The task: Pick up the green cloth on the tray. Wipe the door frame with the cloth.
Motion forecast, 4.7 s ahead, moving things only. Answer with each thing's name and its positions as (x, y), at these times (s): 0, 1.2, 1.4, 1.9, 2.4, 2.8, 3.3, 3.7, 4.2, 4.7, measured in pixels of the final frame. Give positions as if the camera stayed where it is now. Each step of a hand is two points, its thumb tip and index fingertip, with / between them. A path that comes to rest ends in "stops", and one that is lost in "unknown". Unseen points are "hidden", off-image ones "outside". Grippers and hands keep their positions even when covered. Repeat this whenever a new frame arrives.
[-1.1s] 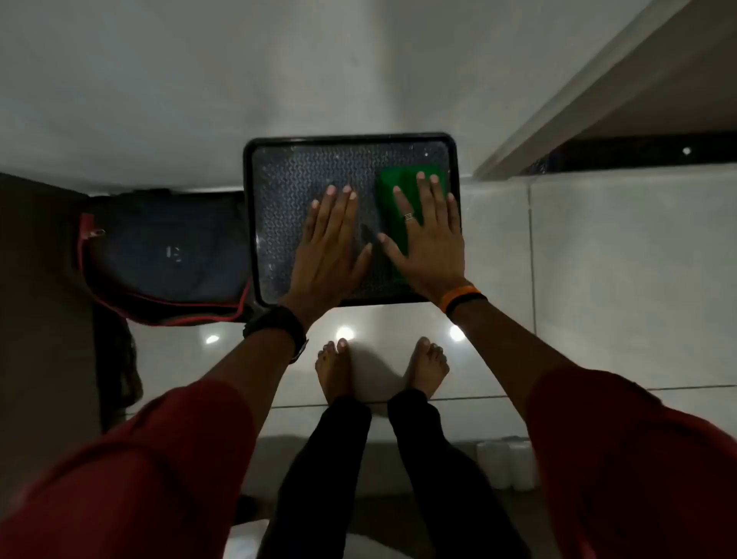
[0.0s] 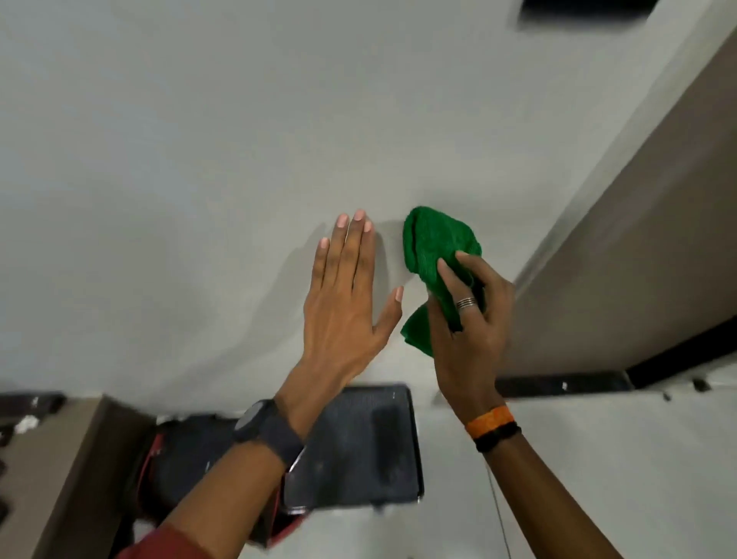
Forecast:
green cloth: (438, 274) hidden hidden hidden hidden hidden hidden outside hidden outside

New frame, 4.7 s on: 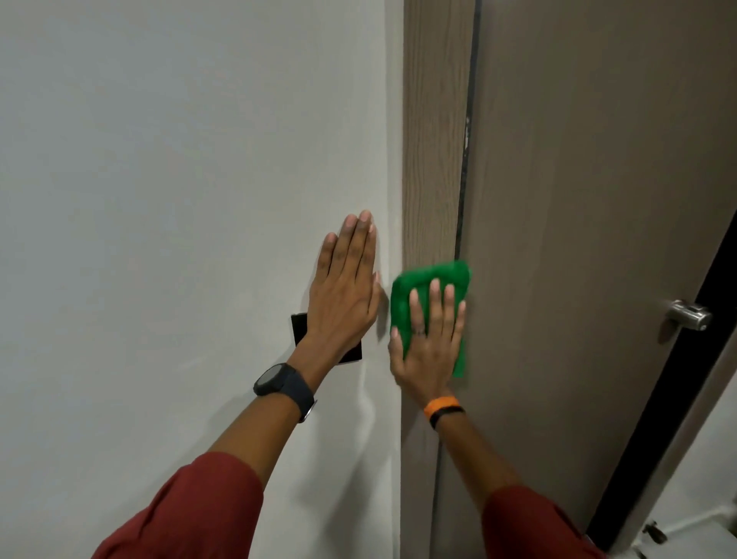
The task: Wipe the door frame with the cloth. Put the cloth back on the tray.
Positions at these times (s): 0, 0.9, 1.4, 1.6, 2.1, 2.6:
green cloth: (428, 323) (437, 176) (437, 135) (433, 242) (385, 438) outside
left hand: (368, 266)/(361, 217) (372, 179)/(361, 124) (350, 165)/(333, 104) (340, 239)/(325, 184) (297, 435)/(287, 387) outside
right hand: (394, 323)/(420, 285) (397, 175)/(431, 121) (403, 134)/(433, 79) (422, 239)/(429, 207) (381, 437)/(381, 403) outside

